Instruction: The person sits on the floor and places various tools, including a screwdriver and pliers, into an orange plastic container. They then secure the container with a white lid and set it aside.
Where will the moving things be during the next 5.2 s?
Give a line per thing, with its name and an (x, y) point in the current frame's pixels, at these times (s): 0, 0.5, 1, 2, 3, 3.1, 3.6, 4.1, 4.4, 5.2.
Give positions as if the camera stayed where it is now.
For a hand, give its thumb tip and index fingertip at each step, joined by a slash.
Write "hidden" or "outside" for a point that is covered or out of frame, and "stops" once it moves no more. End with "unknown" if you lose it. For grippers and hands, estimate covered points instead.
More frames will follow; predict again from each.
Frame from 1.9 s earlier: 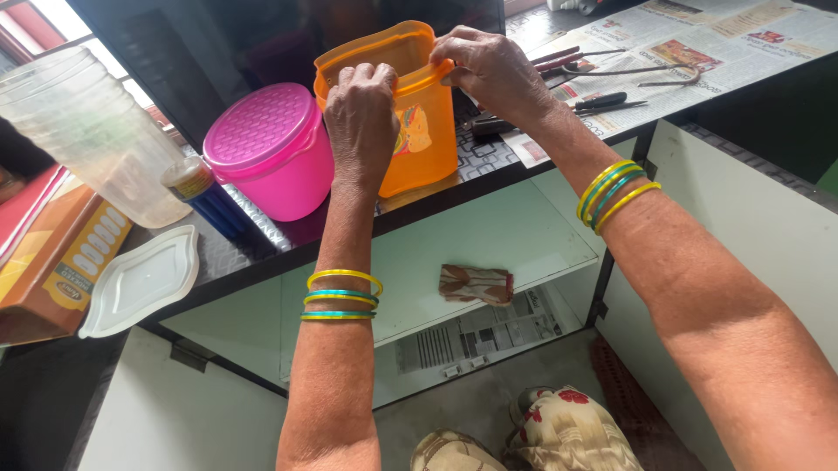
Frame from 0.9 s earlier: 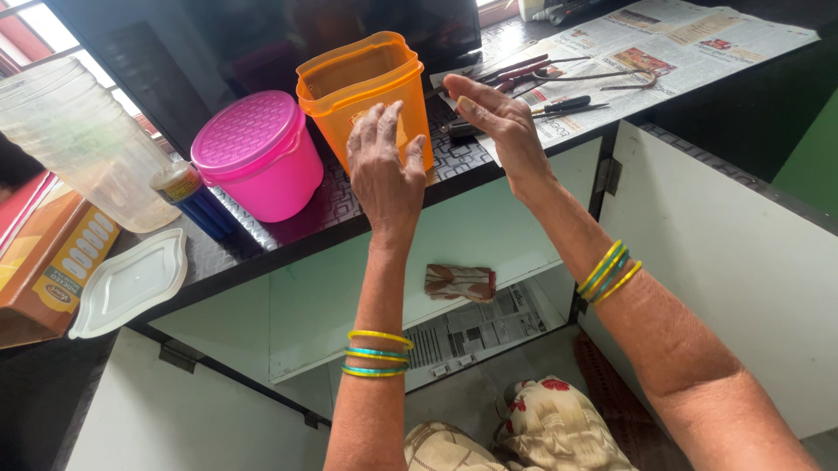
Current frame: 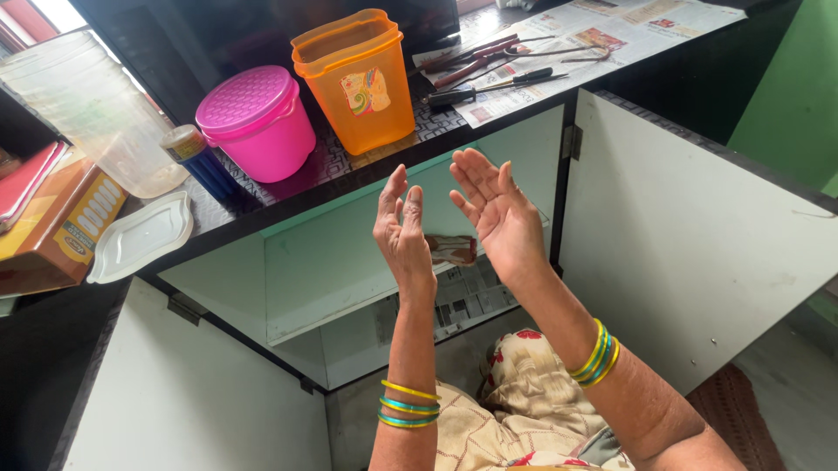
large black-handled screwdriver: (471, 93) (471, 93) (471, 93) (471, 93) (471, 93) (471, 93) (471, 93) (472, 88) (469, 89) (485, 77)
left hand: (414, 190)/(402, 167) (418, 217)/(406, 191) (443, 193)/(436, 169) (476, 127)/(471, 112) (471, 87)/(467, 75) (470, 89)/(467, 77) (466, 97)/(461, 85) (465, 109)/(460, 97) (466, 112)/(459, 98) (457, 102)/(443, 80)
right hand: (512, 166)/(468, 154) (526, 202)/(478, 183) (553, 195)/(501, 171) (592, 121)/(540, 103) (539, 61)/(507, 60) (529, 61)/(502, 60) (485, 83)/(477, 72) (486, 103)/(477, 100) (483, 99)/(480, 99) (493, 96)/(490, 88)

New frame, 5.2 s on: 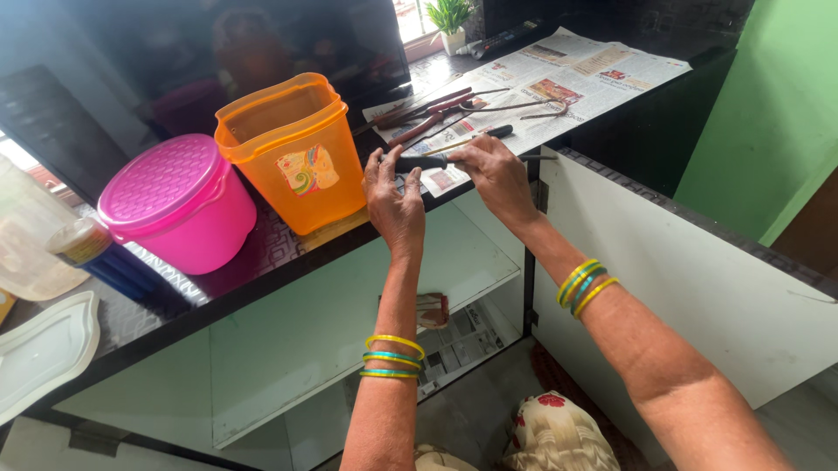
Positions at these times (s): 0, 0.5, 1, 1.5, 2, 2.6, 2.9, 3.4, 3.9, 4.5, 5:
orange plastic container: (293, 156) (293, 156) (293, 156) (293, 156) (293, 156) (317, 153) (317, 166) (338, 270) (391, 327) (430, 382) (436, 387)
large black-handled screwdriver: (445, 161) (442, 240) (418, 312) (401, 321) (391, 282) (405, 244) (413, 239) (458, 285) (481, 339) (429, 370) (423, 380)
left hand: (416, 170)/(399, 148) (414, 214)/(404, 201) (405, 257)/(393, 244) (398, 269)/(380, 244) (349, 207)/(338, 185) (314, 150)/(297, 118) (306, 163)/(313, 141) (355, 293)/(362, 276) (415, 388)/(423, 367) outside/(456, 445) outside/(458, 451)
right hand: (456, 163)/(452, 155) (461, 224)/(452, 215) (431, 287)/(421, 253) (423, 291)/(415, 268) (421, 258)/(409, 238) (425, 231)/(417, 213) (430, 226)/(422, 206) (482, 248)/(468, 211) (511, 282)/(498, 260) (461, 349)/(450, 329) (438, 376)/(425, 362)

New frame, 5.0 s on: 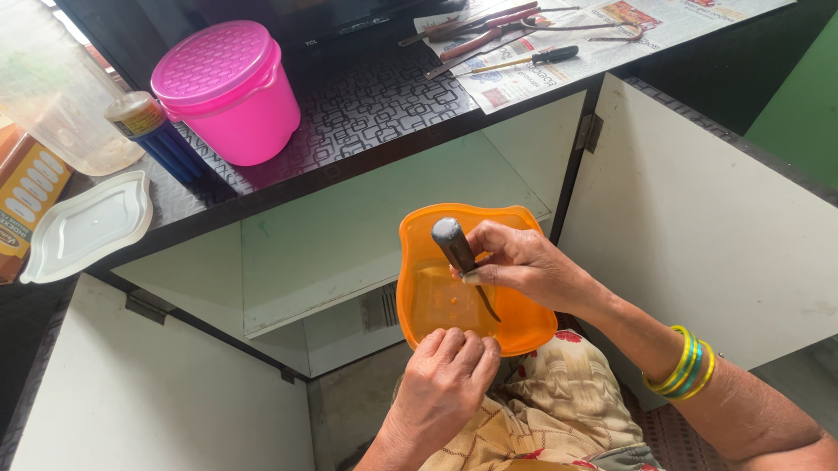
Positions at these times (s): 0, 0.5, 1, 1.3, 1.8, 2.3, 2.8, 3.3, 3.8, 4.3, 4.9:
orange plastic container: (471, 283) (468, 286) (461, 286) (453, 278) (437, 264) (417, 248) (418, 205) (410, 199) stops
large black-handled screwdriver: (466, 264) (452, 268) (450, 257) (458, 237) (405, 138) (423, 114) (447, 94) stops
large pink-handled pliers: (474, 42) (474, 42) (474, 42) (474, 42) (474, 42) (474, 42) (474, 42) (474, 42) (478, 39) (494, 3) outside
left hand: (479, 372)/(486, 339) (484, 367)/(485, 344) (473, 360)/(477, 333) (473, 343)/(472, 326) (450, 325)/(455, 304) (430, 305)/(433, 288) (430, 267)/(433, 246) (423, 250)/(425, 232) (424, 253)/(429, 233) (422, 255)/(426, 234) (420, 254)/(420, 240)
right hand: (474, 274)/(462, 260) (461, 276)/(452, 257) (458, 265)/(444, 243) (467, 247)/(454, 227) (418, 145)/(390, 120) (431, 114)/(408, 107) (448, 82)/(435, 73) (469, 57)/(456, 46) (453, 65)/(462, 63) (465, 9)/(462, 9) outside

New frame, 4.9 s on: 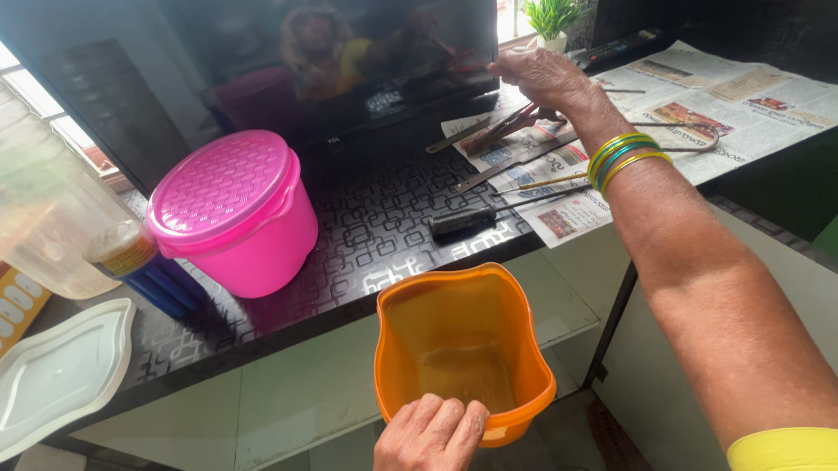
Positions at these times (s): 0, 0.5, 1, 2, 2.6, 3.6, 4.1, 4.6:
orange plastic container: (461, 353) (497, 343) (507, 354) (519, 362) (523, 386) (527, 398) (530, 424) (539, 450)
large pink-handled pliers: (521, 94) (508, 128) (517, 118) (542, 108) (563, 98) (603, 159) (672, 192) (693, 246)
left hand: (468, 423)/(469, 408) (475, 425)/(458, 432) (491, 409)/(479, 417) (512, 454)/(498, 470) (523, 466)/(528, 451) outside/(546, 453) outside outside
right hand: (502, 77)/(496, 69) (494, 115)/(480, 113) (532, 126)/(548, 109) (555, 95)/(563, 101) (581, 84)/(593, 77) (594, 165)/(583, 139) (655, 185)/(660, 159) (660, 195)/(626, 169)

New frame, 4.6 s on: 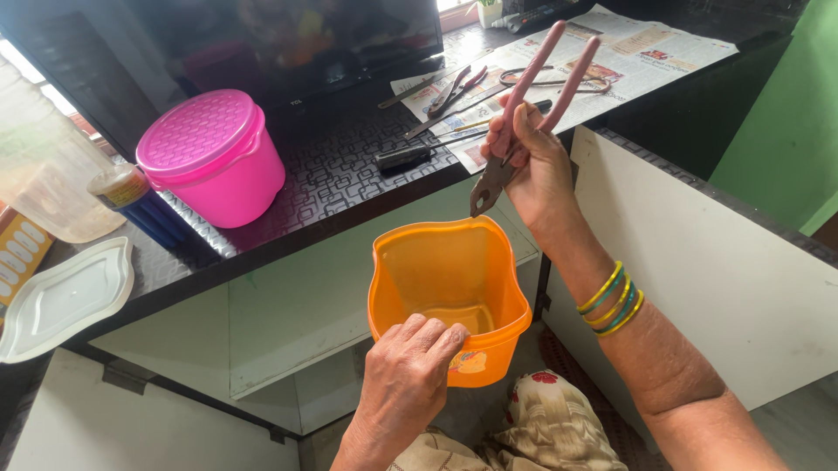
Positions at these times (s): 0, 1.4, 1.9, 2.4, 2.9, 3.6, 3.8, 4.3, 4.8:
orange plastic container: (446, 300) (461, 356) (491, 362) (455, 340) (421, 324) (336, 179) (331, 158) (323, 145) (324, 128)
large pink-handled pliers: (521, 128) (453, 353) (450, 389) (420, 356) (402, 340) hidden hidden hidden hidden
left hand: (444, 355)/(460, 334) (479, 444)/(473, 418) (498, 447)/(491, 426) (461, 429)/(463, 401) (423, 390)/(431, 357) (320, 176)/(329, 159) (315, 147)/(322, 127) (308, 133)/(315, 113) (308, 110)/(309, 88)
right hand: (520, 107)/(506, 94) (444, 373)/(435, 367) (449, 396)/(467, 386) (445, 384)/(400, 354) (467, 367)/(447, 355) (377, 176)/(370, 155) (364, 149)/(356, 126) (349, 132)/(339, 112) (348, 112)/(324, 83)

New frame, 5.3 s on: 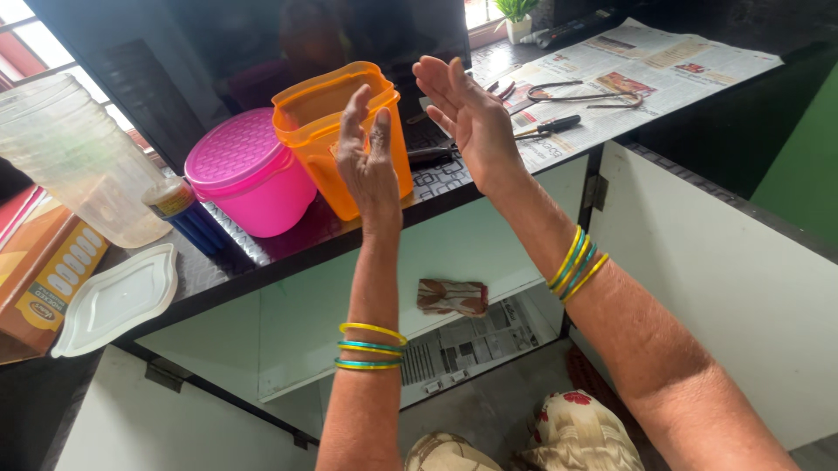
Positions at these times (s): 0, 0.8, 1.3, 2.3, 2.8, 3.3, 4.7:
small dark red-handled pliers: (500, 92) (500, 92) (500, 92) (500, 92) (500, 92) (491, 91) (491, 63)
left hand: (381, 111)/(365, 86) (442, 133)/(451, 109) (464, 157)/(474, 134) (461, 105)/(461, 93) (472, 98)/(465, 83) (471, 121)/(469, 115) (454, 107)/(461, 87)
right hand: (462, 64)/(427, 62) (599, 91)/(538, 78) (617, 116)/(558, 98) (540, 72)/(501, 73) (481, 85)/(469, 79) (475, 120)/(469, 111) (482, 88)/(484, 97)

